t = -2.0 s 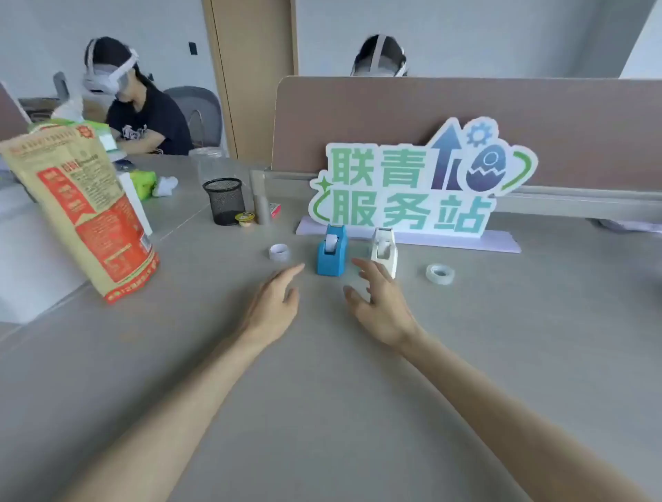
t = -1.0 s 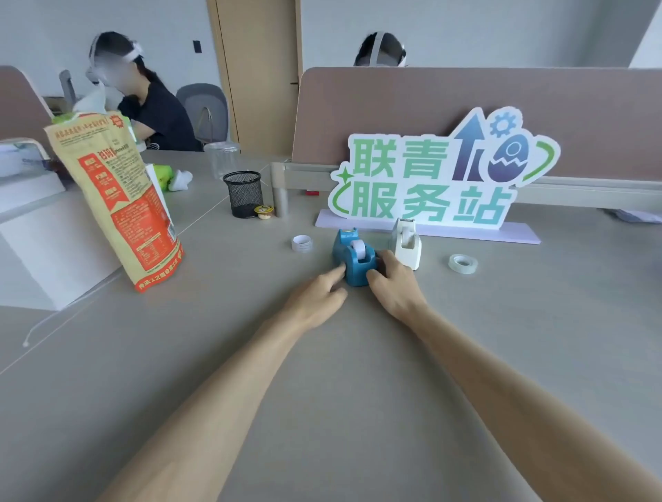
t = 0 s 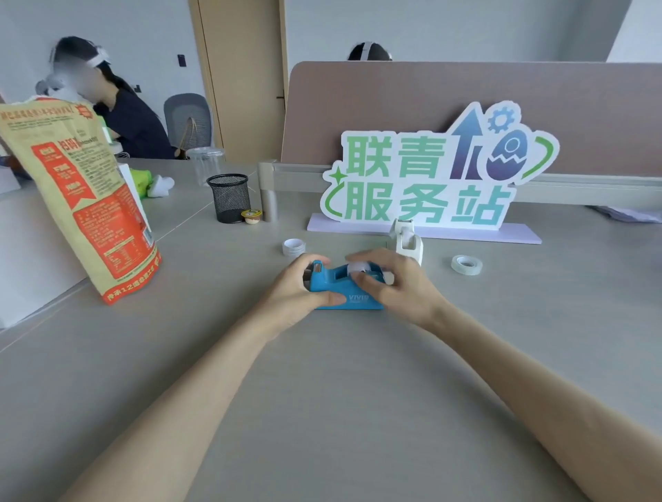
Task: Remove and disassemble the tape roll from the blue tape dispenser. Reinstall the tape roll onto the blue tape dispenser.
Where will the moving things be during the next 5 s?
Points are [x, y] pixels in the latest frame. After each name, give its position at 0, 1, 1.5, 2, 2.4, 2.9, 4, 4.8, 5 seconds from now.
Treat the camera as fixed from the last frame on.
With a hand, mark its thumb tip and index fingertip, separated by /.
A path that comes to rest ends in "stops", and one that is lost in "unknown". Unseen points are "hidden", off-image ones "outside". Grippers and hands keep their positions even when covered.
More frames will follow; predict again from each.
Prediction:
wide whitish tape roll: [359, 269] [367, 259] [340, 304] [336, 306] [341, 303] [348, 326] stops
clear striped tape roll: [294, 247] [294, 247] [294, 247] [294, 247] [294, 247] [294, 247] [294, 252] [315, 260] [327, 269]
small white plastic tape hub: hidden [368, 260] [341, 305] [338, 305] [327, 309] [316, 320] [322, 323] [344, 280] [348, 273]
left hand: [344, 297]/[333, 263] [344, 294]/[330, 254] [322, 317]/[326, 293] [341, 323]/[339, 303] [336, 322]/[325, 308] [316, 327]/[312, 317] [285, 264]/[291, 246] [309, 264]/[319, 257] [322, 274]/[335, 266]
right hand: [359, 275]/[346, 261] [380, 247]/[366, 250] [347, 290]/[344, 292] [343, 295]/[337, 296] [348, 292]/[342, 296] [355, 312]/[339, 307] [329, 328]/[319, 318] [347, 293]/[345, 276] [352, 287]/[350, 271]

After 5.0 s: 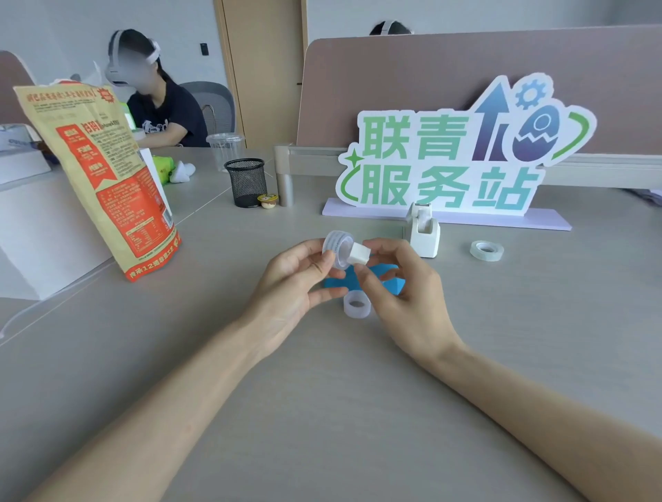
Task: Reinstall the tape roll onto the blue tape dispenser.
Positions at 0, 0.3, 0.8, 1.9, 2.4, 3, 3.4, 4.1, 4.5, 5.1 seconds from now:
clear striped tape roll: [338, 249] [344, 251] [346, 256] [346, 267] [342, 277] [338, 281] [350, 265] [348, 263] [385, 237] [385, 244]
small white plastic tape hub: [358, 254] [355, 254] [356, 261] [347, 273] [346, 273] [341, 283] [349, 270] [344, 270] [383, 244] [384, 248]
left hand: [332, 254]/[345, 246] [336, 259]/[351, 250] [346, 265]/[354, 258] [339, 273]/[349, 256] [322, 270]/[345, 259] [318, 267]/[330, 236] [327, 252]/[346, 278] [325, 263]/[335, 269] [340, 228]/[344, 234] [349, 241]/[348, 246]
right hand: [362, 268]/[361, 252] [360, 270]/[359, 252] [357, 268]/[358, 263] [366, 250]/[354, 251] [358, 278]/[350, 262] [351, 288]/[347, 265] [355, 272]/[369, 243] [355, 275]/[356, 251] [389, 240]/[391, 224] [392, 243]/[386, 230]

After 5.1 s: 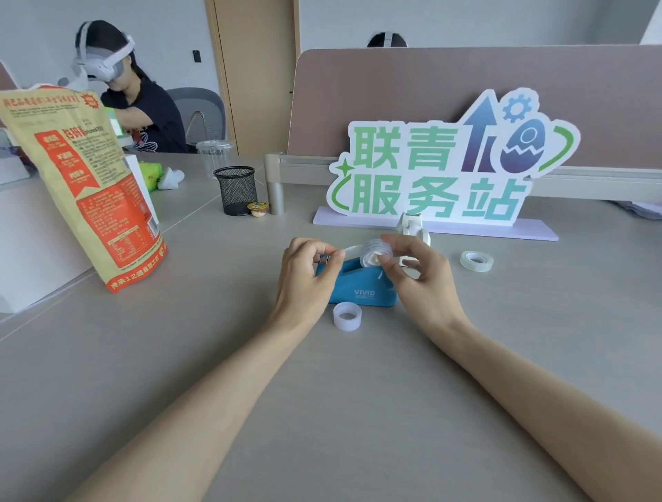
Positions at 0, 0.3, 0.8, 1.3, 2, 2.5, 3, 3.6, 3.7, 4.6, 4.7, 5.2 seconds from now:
blue tape dispenser: [362, 287] [362, 287] [362, 287] [362, 287] [362, 287] [362, 287] [362, 287] [347, 284] [346, 282] [339, 249] [341, 245] [350, 239]
clear striped tape roll: [375, 255] [371, 257] [367, 262] [366, 261] [366, 260] [366, 260] [365, 259] [366, 259] [365, 258] [340, 239] [341, 234] [352, 228]
left hand: [339, 252]/[338, 257] [336, 254]/[334, 260] [334, 256]/[332, 261] [329, 251]/[328, 255] [289, 239]/[294, 247] [290, 255]/[286, 263] [306, 277]/[305, 282] [325, 296]/[305, 268] [320, 289]/[299, 273] [339, 266]/[336, 249] [337, 258]/[334, 244] [343, 254]/[335, 255]
right hand: [383, 254]/[377, 241] [383, 259]/[376, 241] [387, 268]/[371, 259] [383, 271]/[368, 257] [380, 266]/[371, 256] [380, 267]/[374, 242] [379, 268]/[373, 244] [371, 280]/[370, 246] [363, 280]/[372, 247] [344, 257]/[348, 250] [345, 252]/[351, 248] [361, 249]/[363, 246]

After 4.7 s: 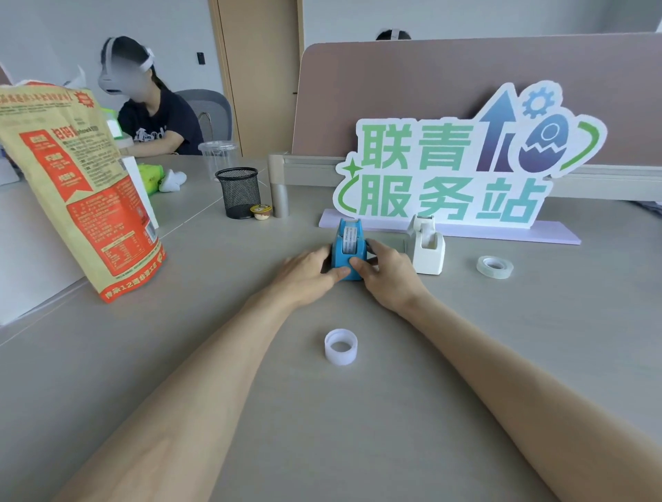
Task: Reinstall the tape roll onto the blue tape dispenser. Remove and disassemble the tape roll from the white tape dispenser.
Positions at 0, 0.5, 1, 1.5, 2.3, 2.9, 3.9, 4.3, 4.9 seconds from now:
blue tape dispenser: [350, 252] [359, 245] stops
white tape dispenser: [425, 248] [425, 248] [425, 248] [425, 248] [430, 241] [468, 340] [481, 350] [486, 347] [520, 338]
wide whitish tape roll: [340, 347] [340, 347] [340, 339] [318, 260] [326, 249] stops
clear striped tape roll: [350, 239] [361, 232] stops
thin translucent tape roll: [426, 237] [426, 237] [426, 237] [426, 237] [439, 266] [453, 297] [457, 305] [467, 290] [461, 326]
small white plastic tape hub: hidden hidden hidden hidden hidden hidden hidden [460, 289] [455, 326]
left hand: [346, 265]/[342, 249] [351, 260]/[342, 260] [360, 353]/[354, 314] [324, 263]/[318, 244] [336, 283]/[342, 274] [397, 333]/[384, 280] [398, 320]/[399, 286] [400, 315]/[396, 274] [442, 347]/[433, 319]
right hand: [353, 258]/[360, 254] [371, 254]/[373, 251] [385, 296]/[383, 257] [376, 298]/[371, 270] [404, 258]/[428, 220] [470, 345]/[460, 300] [466, 300]/[447, 301] [473, 276]/[461, 275] [461, 308]/[454, 302]

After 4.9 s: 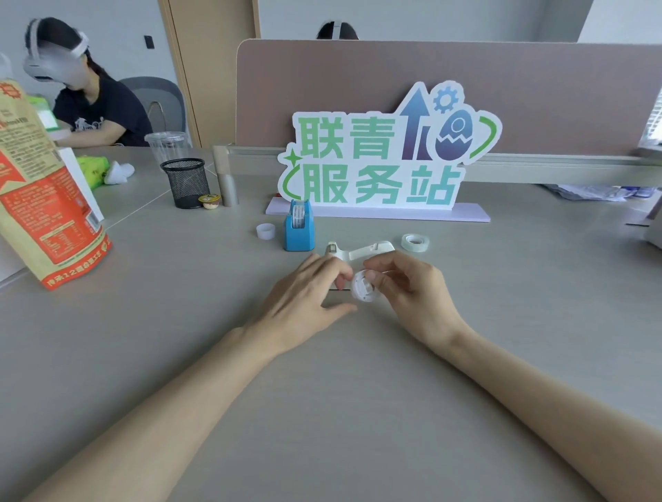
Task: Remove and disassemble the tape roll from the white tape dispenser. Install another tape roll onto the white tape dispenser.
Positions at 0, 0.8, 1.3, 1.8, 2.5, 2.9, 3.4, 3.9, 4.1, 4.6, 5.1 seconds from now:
thin translucent tape roll: [365, 286] [374, 305] [371, 311] stops
pale greenish tape roll: [415, 242] [415, 242] [411, 241] [410, 249] [379, 253] [374, 262] stops
small white plastic tape hub: [365, 288] [338, 279] [343, 288] [342, 289] [362, 262] stops
left hand: [356, 306]/[347, 283] [341, 293]/[341, 278] [344, 297]/[348, 282] [342, 297]/[344, 283] [362, 268]/[359, 256] [360, 268]/[357, 255] [359, 266]/[353, 256] [361, 268]/[363, 250] [360, 269]/[358, 253] [361, 268]/[353, 255] [361, 269]/[357, 262]
right hand: [371, 273]/[364, 268] [378, 289]/[374, 295] [411, 246]/[404, 249] [406, 259]/[408, 244] [383, 267]/[386, 251] [379, 274]/[369, 262] [366, 291]/[359, 259] [370, 281]/[361, 263] [369, 281]/[361, 264] [369, 280]/[362, 262] [368, 281]/[360, 258]

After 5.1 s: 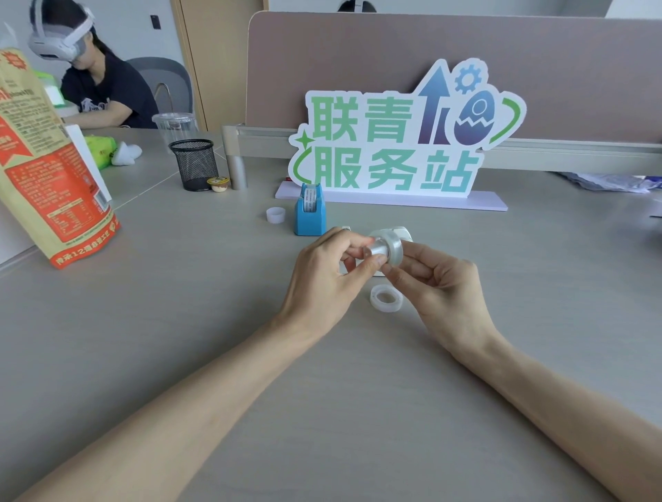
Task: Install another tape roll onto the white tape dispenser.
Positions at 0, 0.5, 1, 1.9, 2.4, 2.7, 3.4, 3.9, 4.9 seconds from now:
pale greenish tape roll: [389, 248] [387, 250] [391, 251] [382, 255] [379, 255] [378, 255] [387, 254] [386, 265] [385, 263]
small white plastic tape hub: [378, 249] [376, 250] [382, 253] [381, 257] [379, 258] [382, 260] [387, 258] [384, 272] [386, 266]
left hand: [378, 254]/[373, 247] [381, 256]/[376, 251] [377, 255]/[376, 245] [373, 249]/[372, 232] [376, 248]/[386, 252] [375, 252]/[388, 250] [376, 256]/[390, 250] [379, 267]/[380, 257] [385, 267]/[372, 259]
right hand: [385, 267]/[378, 242] [386, 268]/[375, 250] [390, 264]/[384, 244] [396, 260]/[387, 236] [391, 265]/[383, 247] [382, 267]/[388, 249] [382, 267]/[404, 237] [388, 274]/[389, 261] [389, 270]/[385, 251]

